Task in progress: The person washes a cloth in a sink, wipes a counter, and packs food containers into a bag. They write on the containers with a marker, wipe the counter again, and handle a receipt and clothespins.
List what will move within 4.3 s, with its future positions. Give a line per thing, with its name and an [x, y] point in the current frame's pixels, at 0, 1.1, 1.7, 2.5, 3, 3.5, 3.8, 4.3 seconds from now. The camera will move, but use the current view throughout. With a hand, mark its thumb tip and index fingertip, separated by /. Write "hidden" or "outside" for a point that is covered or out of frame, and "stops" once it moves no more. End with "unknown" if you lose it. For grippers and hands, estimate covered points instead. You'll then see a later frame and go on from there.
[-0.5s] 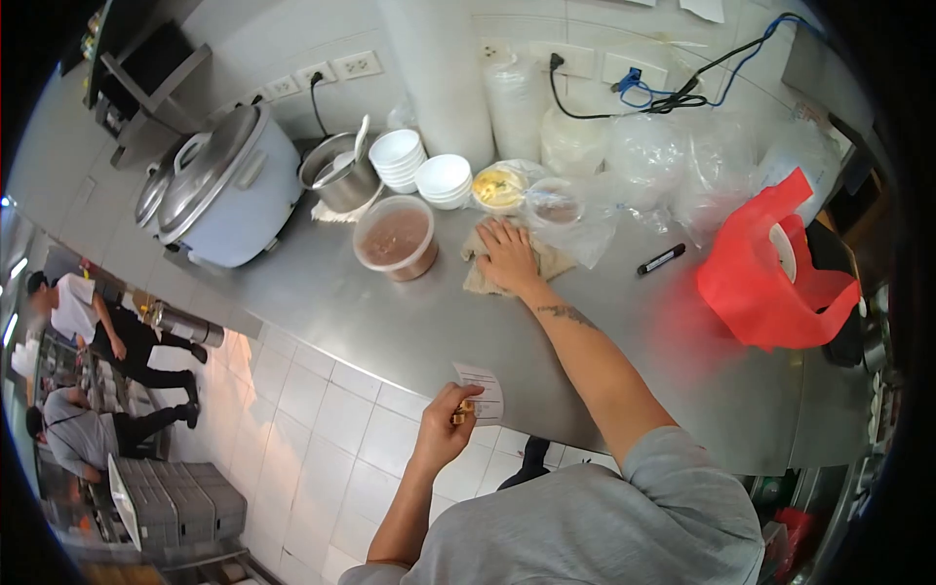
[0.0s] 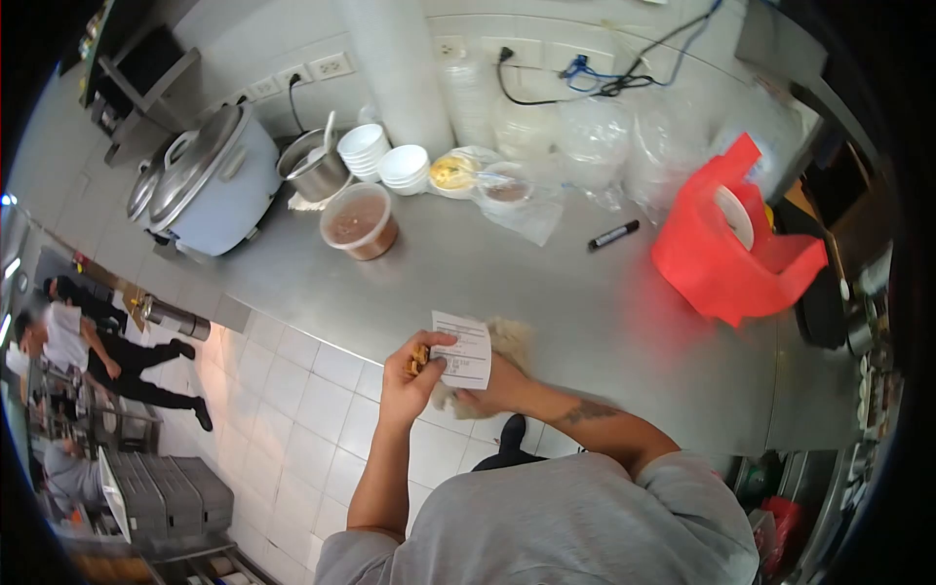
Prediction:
beige cleaning cloth: [494, 366] [654, 379] [407, 239] [382, 282] [675, 432] [730, 462] [730, 462] [728, 433]
white paper receipt: [462, 351] [435, 264] [323, 290] [366, 349] [519, 401] [601, 469] [646, 445] [755, 309]
wooden clothespins: [418, 358] [403, 239] [295, 276] [323, 345] [465, 409] [558, 479] [573, 466] [728, 274]
clear plastic tub of brown food: [360, 224] [359, 224] [315, 213] stops
left hand: [441, 364]/[449, 345] [416, 261]/[411, 223] [304, 291]/[315, 262] [343, 355]/[351, 326] [495, 418]/[497, 375] [580, 489]/[588, 456] [591, 475]/[594, 462] [742, 299]/[737, 282]
right hand: [459, 395]/[436, 369] [629, 371]/[649, 337] [394, 244]/[410, 212] [366, 309]/[362, 277] [649, 422]/[671, 391] [619, 480]/[613, 465] [651, 464]/[651, 447] [682, 413]/[702, 398]

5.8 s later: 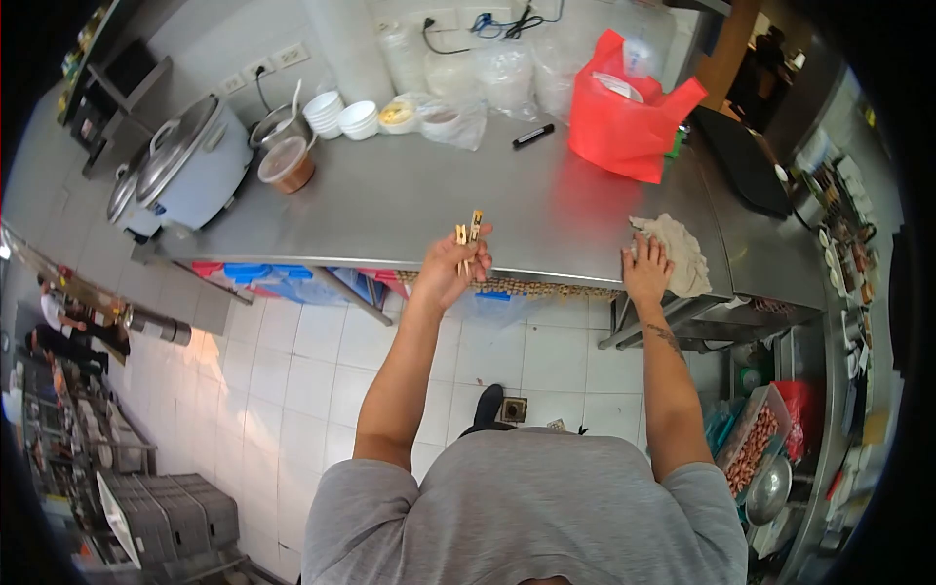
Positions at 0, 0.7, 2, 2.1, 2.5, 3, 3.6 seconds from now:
wooden clothespins: [468, 234] [376, 286] [499, 315] [522, 314] [486, 299] [486, 294] hidden
left hand: [474, 246]/[486, 236] [385, 283]/[383, 287] [499, 323]/[501, 318] [517, 322]/[521, 322] [494, 304]/[493, 307] [493, 295]/[493, 299] [488, 318]/[480, 319]
right hand: [627, 251]/[641, 235] [627, 251]/[640, 235] [648, 249]/[660, 231] [658, 253]/[671, 235] stops

